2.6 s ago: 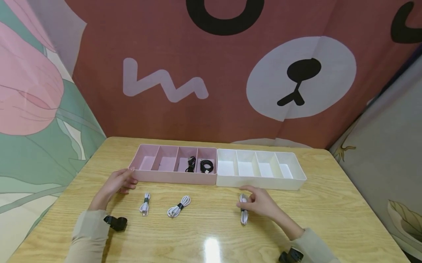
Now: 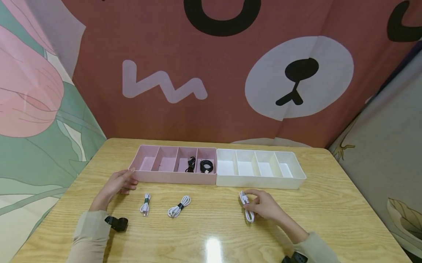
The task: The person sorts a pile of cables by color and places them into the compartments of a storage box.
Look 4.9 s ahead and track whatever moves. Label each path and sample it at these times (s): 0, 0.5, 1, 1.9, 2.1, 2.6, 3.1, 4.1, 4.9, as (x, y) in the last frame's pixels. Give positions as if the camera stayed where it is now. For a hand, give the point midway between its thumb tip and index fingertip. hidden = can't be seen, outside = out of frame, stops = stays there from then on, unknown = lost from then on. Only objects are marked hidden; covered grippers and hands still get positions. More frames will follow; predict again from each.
white cable with dark strap: (247, 207) (246, 205) (245, 200) (243, 190) (242, 186) (237, 178) (235, 172) (229, 163) (226, 168)
right hand: (245, 201) (244, 197) (243, 194) (242, 183) (241, 180) (237, 172) (235, 166) (230, 157) (232, 158)

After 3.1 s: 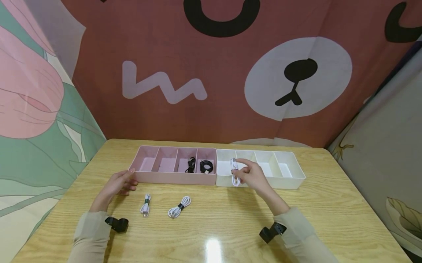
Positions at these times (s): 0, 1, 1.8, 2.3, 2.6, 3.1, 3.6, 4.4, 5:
white cable with dark strap: (235, 172) (229, 163) (226, 168) stops
right hand: (235, 166) (230, 157) (232, 158) (231, 158) (230, 159) (227, 164) (219, 170) (206, 180) (199, 186)

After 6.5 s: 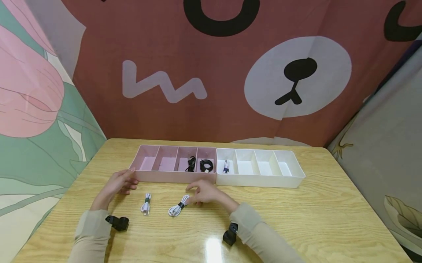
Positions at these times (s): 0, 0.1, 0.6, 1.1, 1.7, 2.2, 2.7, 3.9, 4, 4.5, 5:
white cable with black strap: (181, 205) (181, 205) (180, 205) (181, 205) (180, 205) (181, 204) (182, 202) (192, 195) (193, 194) (199, 188) (206, 179)
right hand: (187, 197) (186, 197) (186, 200) (187, 203) (189, 203) (188, 203) (190, 201) (201, 193) (202, 192) (208, 189) (215, 180)

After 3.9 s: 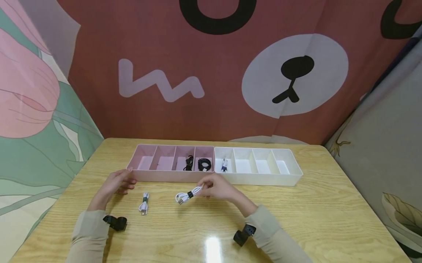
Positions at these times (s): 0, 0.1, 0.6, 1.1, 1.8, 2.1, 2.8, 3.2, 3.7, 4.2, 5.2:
white cable with black strap: (190, 194) (191, 193) (196, 187) (204, 178) (216, 168) (221, 164) (233, 160) (238, 157) (243, 155) (245, 155) (243, 166)
right hand: (198, 192) (200, 191) (206, 188) (213, 179) (225, 171) (230, 169) (241, 164) (246, 163) (251, 160) stops

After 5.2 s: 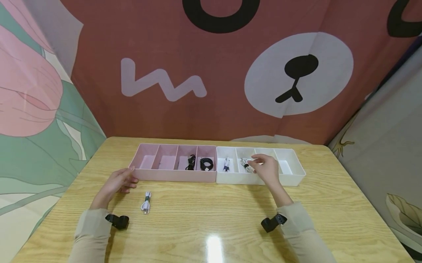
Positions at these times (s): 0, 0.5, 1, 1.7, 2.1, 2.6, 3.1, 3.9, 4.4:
right hand: (252, 160) (251, 161) (248, 162) (238, 163) (228, 165) (214, 170) (201, 175) (179, 181) (171, 185)

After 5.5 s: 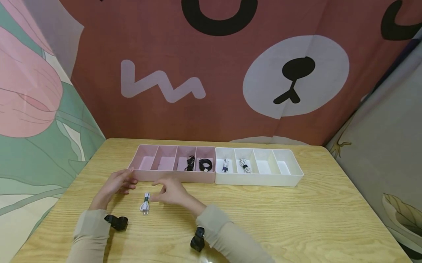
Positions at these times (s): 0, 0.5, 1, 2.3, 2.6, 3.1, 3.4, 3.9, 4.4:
white cable with green strap: (145, 203) (145, 203) (146, 202) (148, 203) (149, 203) (152, 201) (153, 199) (157, 196) (159, 193)
right hand: (151, 192) (145, 198) (143, 201) (148, 206) (147, 205) (151, 200) (151, 198) (156, 195) (159, 192)

